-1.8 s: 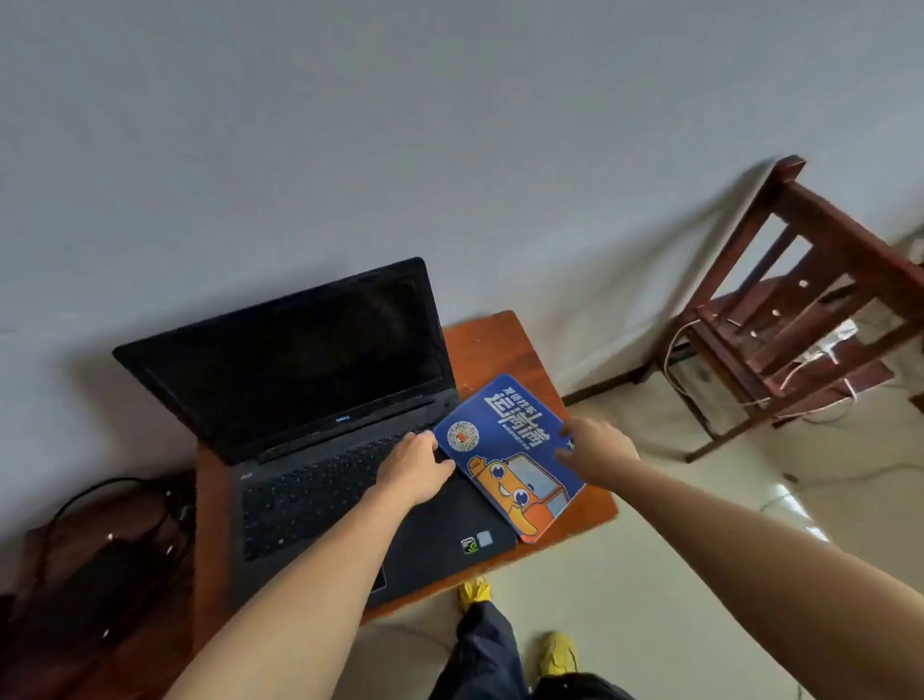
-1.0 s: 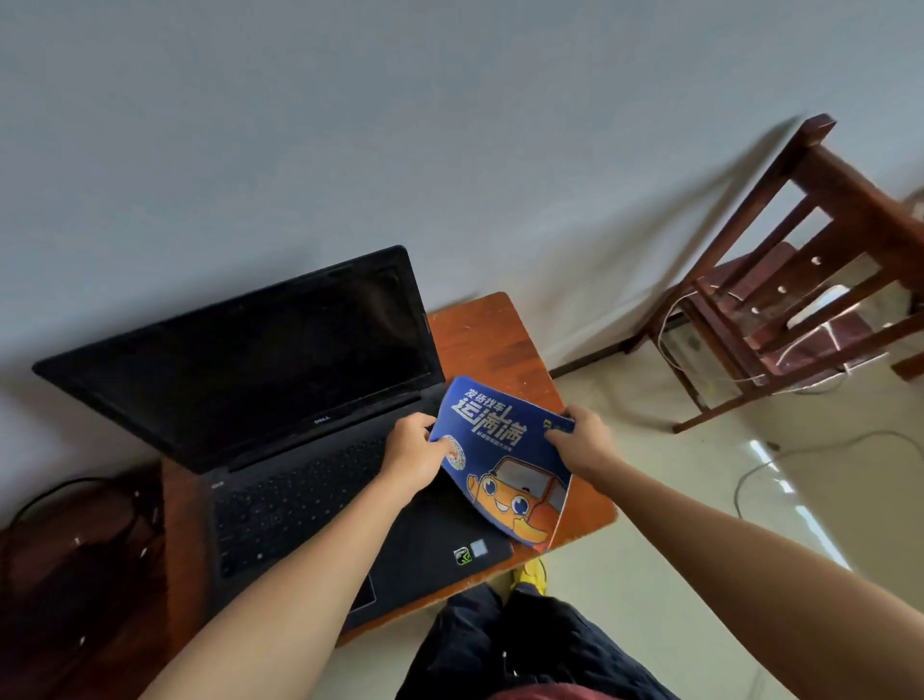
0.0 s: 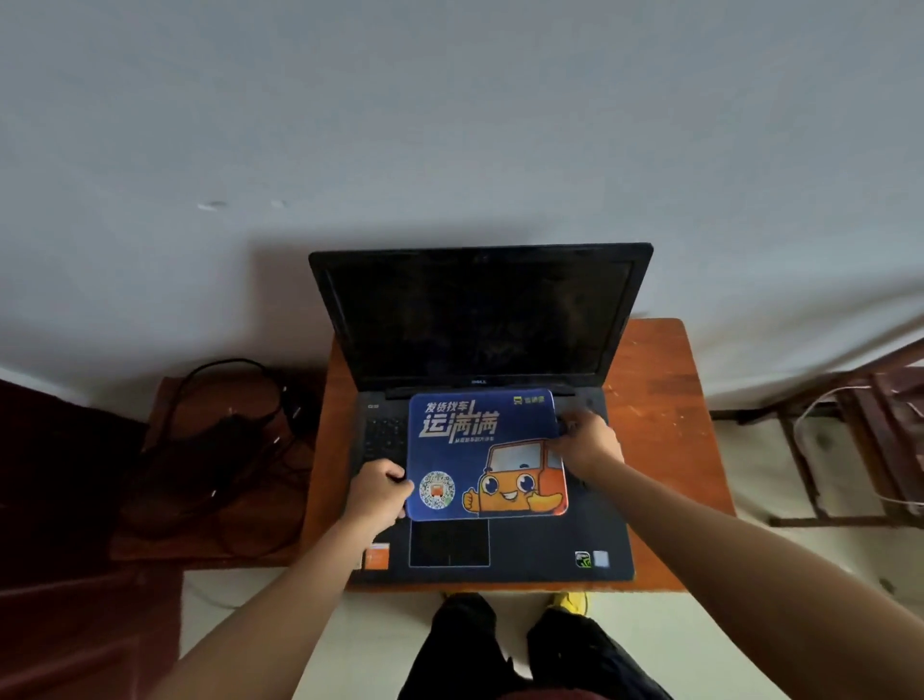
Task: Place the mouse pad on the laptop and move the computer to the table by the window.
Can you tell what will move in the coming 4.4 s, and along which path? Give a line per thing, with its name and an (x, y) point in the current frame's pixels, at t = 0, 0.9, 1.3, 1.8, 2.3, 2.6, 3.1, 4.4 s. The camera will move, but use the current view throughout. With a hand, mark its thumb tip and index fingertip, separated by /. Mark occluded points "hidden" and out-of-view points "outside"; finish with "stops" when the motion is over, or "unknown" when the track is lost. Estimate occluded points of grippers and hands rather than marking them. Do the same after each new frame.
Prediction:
blue cartoon mouse pad: (485, 453) (490, 456) (490, 462) (503, 500) (762, 674) outside outside outside
black Dell laptop: (481, 394) (479, 395) (478, 398) (501, 435) (803, 605) outside outside outside
left hand: (408, 484)/(405, 476) (371, 440)/(348, 443) (384, 443)/(348, 432) (404, 486)/(378, 466) (675, 619)/(613, 545) outside/(879, 656) outside outside
right hand: (549, 434)/(556, 422) (594, 436)/(616, 456) (581, 450)/(619, 446) (600, 503)/(637, 491) outside outside outside outside

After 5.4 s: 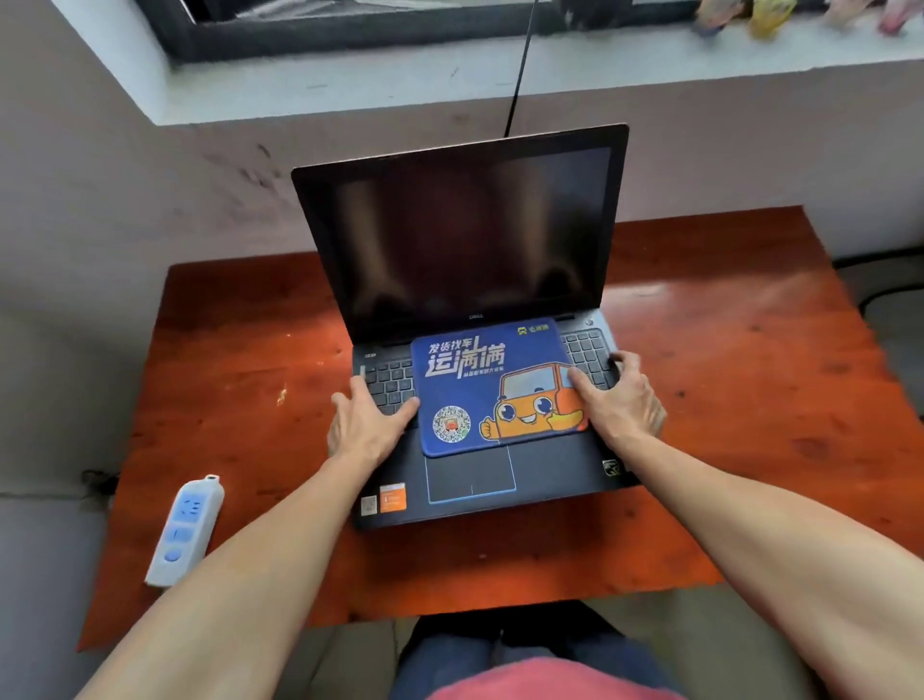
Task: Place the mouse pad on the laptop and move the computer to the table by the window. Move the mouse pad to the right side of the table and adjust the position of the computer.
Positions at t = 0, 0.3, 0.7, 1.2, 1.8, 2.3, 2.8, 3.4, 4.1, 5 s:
blue cartoon mouse pad: (497, 385) (490, 363) (506, 374) (507, 377) (503, 381) (517, 391) (701, 415) (726, 437) stops
black Dell laptop: (478, 331) (475, 315) (495, 327) (496, 328) (495, 331) (495, 331) (495, 331) (495, 331) (496, 332) (410, 376)
left hand: (418, 397)/(365, 384) (419, 377)/(371, 361) (436, 383)/(389, 364) (436, 395)/(395, 384) (448, 391)/(434, 384) (457, 404)/(459, 403) (647, 431)/(653, 432) (599, 436)/(596, 430) (398, 428)/(380, 414) (306, 497)/(289, 491)
right hand: (573, 366)/(613, 358) (561, 351)/(599, 345) (579, 364)/(627, 358) (580, 366)/(627, 372) (547, 378)/(570, 374) (567, 390)/(577, 394) (768, 407)/(765, 407) (778, 417)/(788, 394) (603, 388)/(620, 394) (526, 419)/(547, 425)

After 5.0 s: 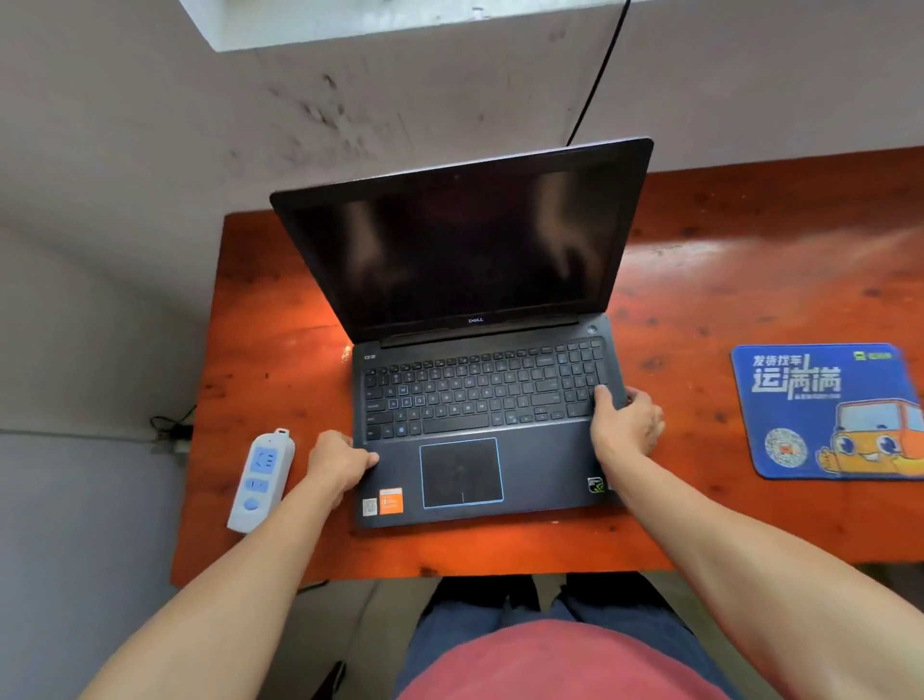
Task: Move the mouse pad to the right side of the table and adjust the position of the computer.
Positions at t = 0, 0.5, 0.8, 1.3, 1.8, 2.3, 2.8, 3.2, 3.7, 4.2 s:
blue cartoon mouse pad: (834, 410) (834, 410) (834, 410) (828, 412) (811, 413) (727, 441) (731, 446) (738, 448) stops
left hand: (376, 456)/(358, 450) (373, 458)/(354, 447) (366, 454)/(349, 437) (653, 405)/(648, 392) (758, 438)/(754, 434) (669, 469)/(665, 467) (675, 470)/(659, 458) (567, 448)/(546, 431) (506, 465)/(464, 416) (504, 466)/(464, 417)
right hand: (605, 386)/(626, 392) (609, 403)/(622, 405) (609, 406)/(617, 403) (848, 393)/(856, 391) (880, 398)/(876, 397) (809, 437)/(810, 439) (821, 432)/(850, 425) (705, 312)/(699, 302) (509, 221)/(518, 169) (533, 207)/(521, 188)

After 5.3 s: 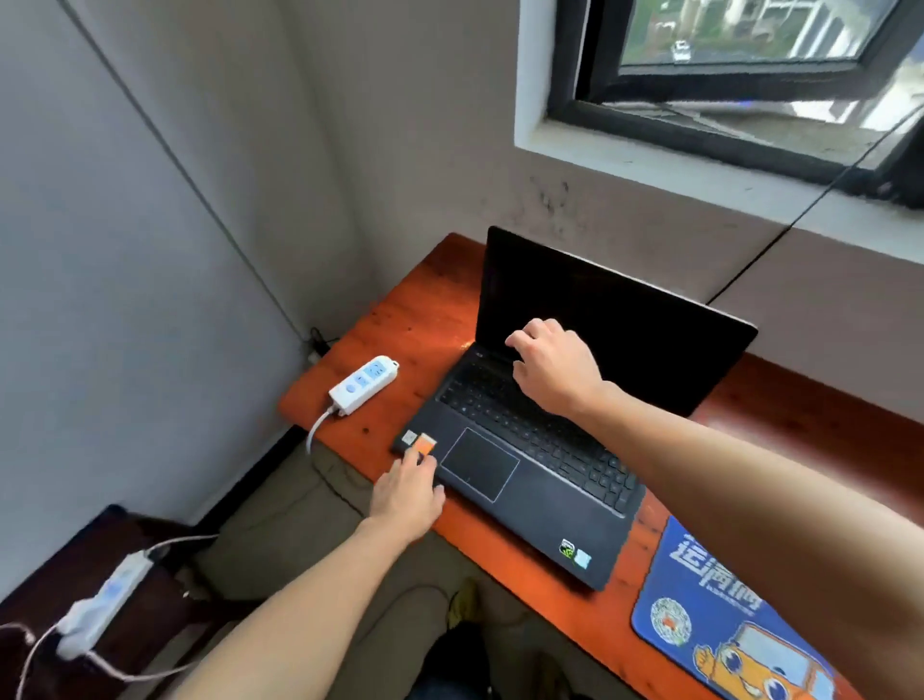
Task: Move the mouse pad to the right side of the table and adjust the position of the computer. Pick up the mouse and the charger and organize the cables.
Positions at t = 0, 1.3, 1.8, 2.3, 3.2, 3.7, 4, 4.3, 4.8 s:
right hand: (520, 358)/(514, 339) outside unknown

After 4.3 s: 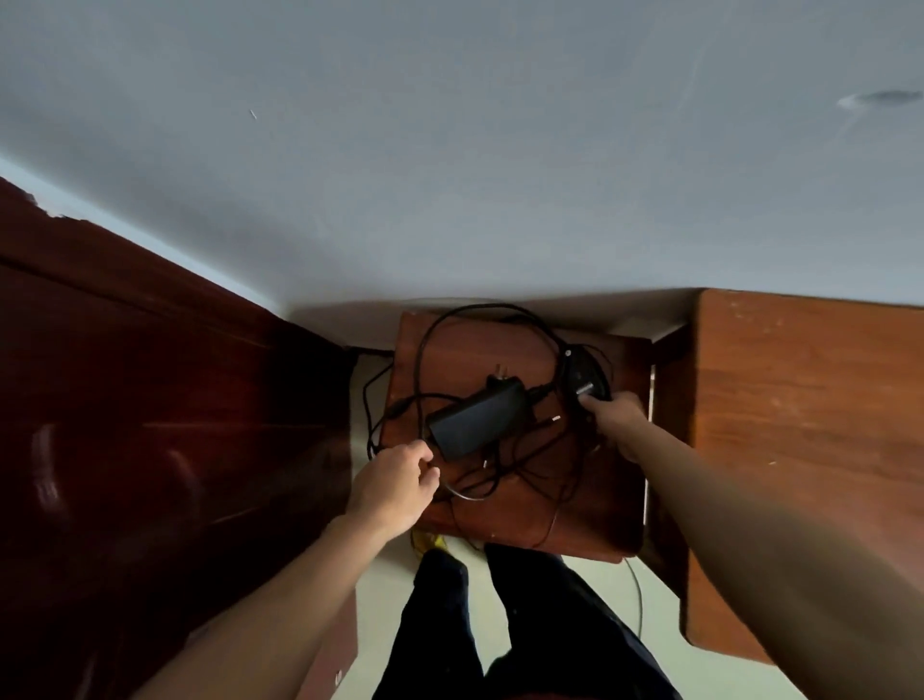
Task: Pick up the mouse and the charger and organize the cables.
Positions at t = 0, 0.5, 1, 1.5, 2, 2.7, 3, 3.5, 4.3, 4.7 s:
black wired mouse: (583, 380) (571, 382) (441, 374) (318, 246) (241, 147) outside outside (124, 259) (271, 377) (316, 432)
left hand: (437, 458)/(431, 446) (472, 368)/(470, 373) (415, 378)/(425, 387) (209, 258)/(221, 284) outside/(2, 192) unknown
right hand: (580, 398)/(589, 410) (595, 413)/(591, 436) (522, 459)/(530, 428) (542, 385)/(545, 412) (436, 442)/(433, 350) (357, 265)/(373, 291) (388, 356)/(397, 385) (438, 391)/(448, 417) (348, 345)/(356, 376) (372, 379)/(400, 389)

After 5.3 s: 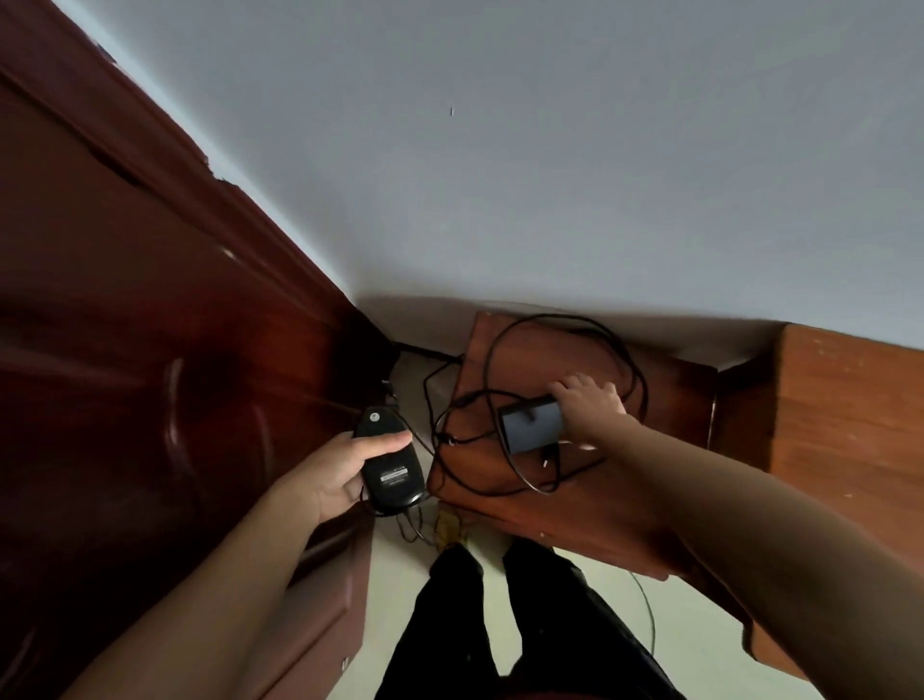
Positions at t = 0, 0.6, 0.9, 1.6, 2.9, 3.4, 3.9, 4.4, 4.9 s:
black wired mouse: (388, 459) (424, 425) (432, 374) (374, 317) (290, 382) (292, 378) (223, 396) outside outside
black laptop charger with cable: (546, 421) (576, 437) (594, 422) (542, 433) (414, 351) (387, 365) (316, 376) (90, 392) outside
left hand: (418, 447)/(414, 444) (454, 409)/(452, 410) (464, 348)/(468, 363) (399, 282)/(402, 295) (331, 322)/(362, 337) (296, 304)/(333, 296) (222, 317)/(282, 315) outside outside
right hand: (560, 435)/(553, 392) (558, 438)/(568, 422) (577, 409)/(572, 400) (536, 448)/(538, 410) (436, 375)/(422, 375) (415, 385)/(399, 365) (350, 420)/(338, 368) (385, 319)/(403, 295) (354, 360)/(376, 431)

